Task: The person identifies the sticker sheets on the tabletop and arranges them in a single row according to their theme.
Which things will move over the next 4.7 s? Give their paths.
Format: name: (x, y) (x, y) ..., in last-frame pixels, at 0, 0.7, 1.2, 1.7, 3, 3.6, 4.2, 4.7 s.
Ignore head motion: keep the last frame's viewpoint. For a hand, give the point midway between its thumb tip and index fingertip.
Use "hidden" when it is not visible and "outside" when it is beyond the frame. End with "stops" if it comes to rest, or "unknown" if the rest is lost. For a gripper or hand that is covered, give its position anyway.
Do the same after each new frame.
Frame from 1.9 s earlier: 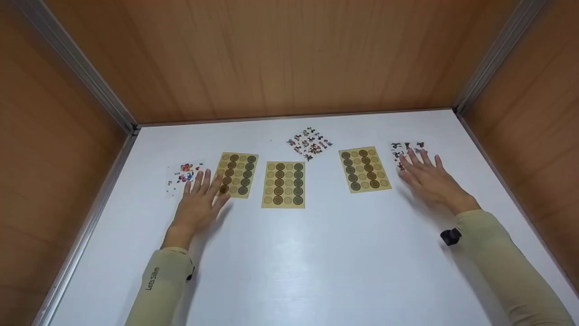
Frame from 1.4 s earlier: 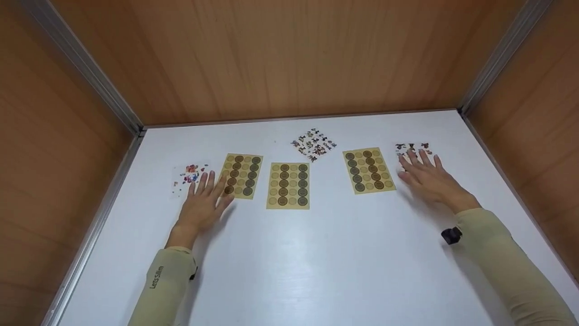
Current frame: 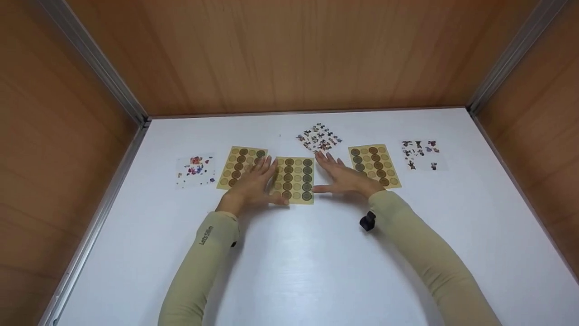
left hand: (278, 181) (281, 182) (283, 182) (283, 181) (283, 181) (282, 181) (279, 169) (277, 169)
right hand: (310, 171) (305, 179) (304, 180) (304, 181) (304, 180) (305, 179) (304, 180) (300, 187)

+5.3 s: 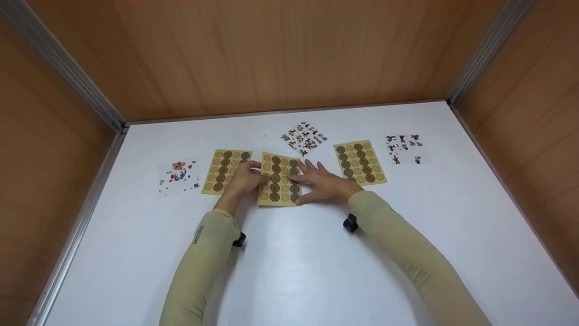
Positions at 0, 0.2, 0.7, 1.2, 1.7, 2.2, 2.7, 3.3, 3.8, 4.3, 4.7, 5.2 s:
tan sheet of round stickers: (280, 179) (282, 179) (283, 174) (285, 181) (287, 183) (279, 186) (242, 202) (210, 220) (202, 225) (198, 230) stops
left hand: (263, 173) (263, 174) (263, 172) (265, 176) (266, 179) (258, 183) (222, 198) (192, 215) (184, 219) (180, 224) stops
right hand: (287, 190) (289, 187) (302, 159) (298, 169) (297, 173) (288, 176) (257, 187) (225, 201) (215, 212) (210, 223) stops

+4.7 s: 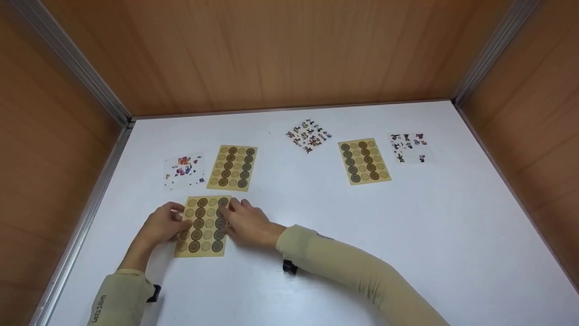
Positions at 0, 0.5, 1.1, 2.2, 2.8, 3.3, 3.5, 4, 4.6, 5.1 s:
left hand: (184, 217) (184, 217) (191, 216) (199, 224) (201, 189) (215, 169) (218, 167) (222, 163) (226, 165) (233, 170)
right hand: (216, 219) (218, 220) (218, 217) (220, 221) (232, 188) (250, 169) (245, 172) (241, 175) stops

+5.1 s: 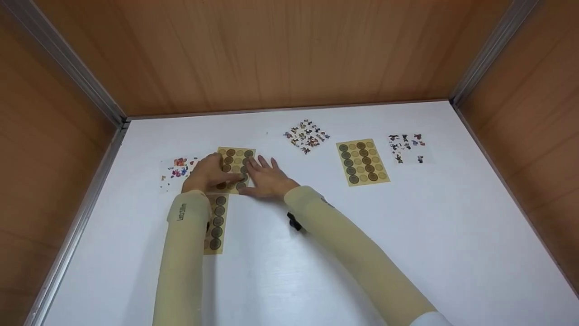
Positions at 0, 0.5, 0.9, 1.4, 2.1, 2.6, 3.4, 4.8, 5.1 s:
tan sheet of round stickers: (232, 169) (238, 166) (242, 163) (242, 162) (244, 162) (243, 163) (243, 160) (244, 159) (251, 151)
left hand: (230, 171) (235, 170) (233, 163) (235, 161) (237, 163) (239, 165) (228, 149) (229, 147) (233, 146)
right hand: (238, 177) (244, 172) (249, 169) (250, 169) unknown

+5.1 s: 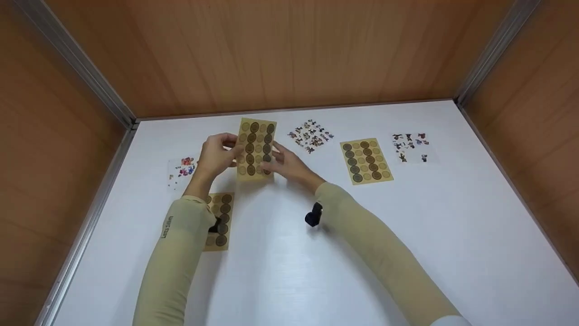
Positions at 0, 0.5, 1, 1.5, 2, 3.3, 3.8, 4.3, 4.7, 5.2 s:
tan sheet of round stickers: (256, 149) (276, 163) (285, 184) (285, 188) (277, 199) (261, 215) stops
left hand: (238, 145) (255, 160) (262, 181) (261, 185) (255, 198) (238, 206) stops
right hand: (262, 152) (289, 152) (299, 175) (299, 181) (291, 191) (272, 204) (270, 206) stops

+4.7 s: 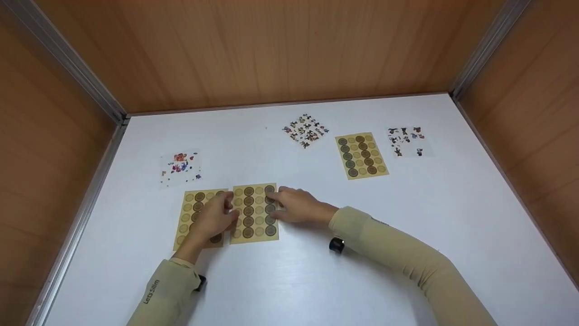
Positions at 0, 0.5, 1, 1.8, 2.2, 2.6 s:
left hand: (232, 203) (230, 203) (231, 203) (231, 199) (246, 181) (292, 160)
right hand: (264, 205) (263, 205) (263, 205) (264, 205) (284, 189) (330, 152)

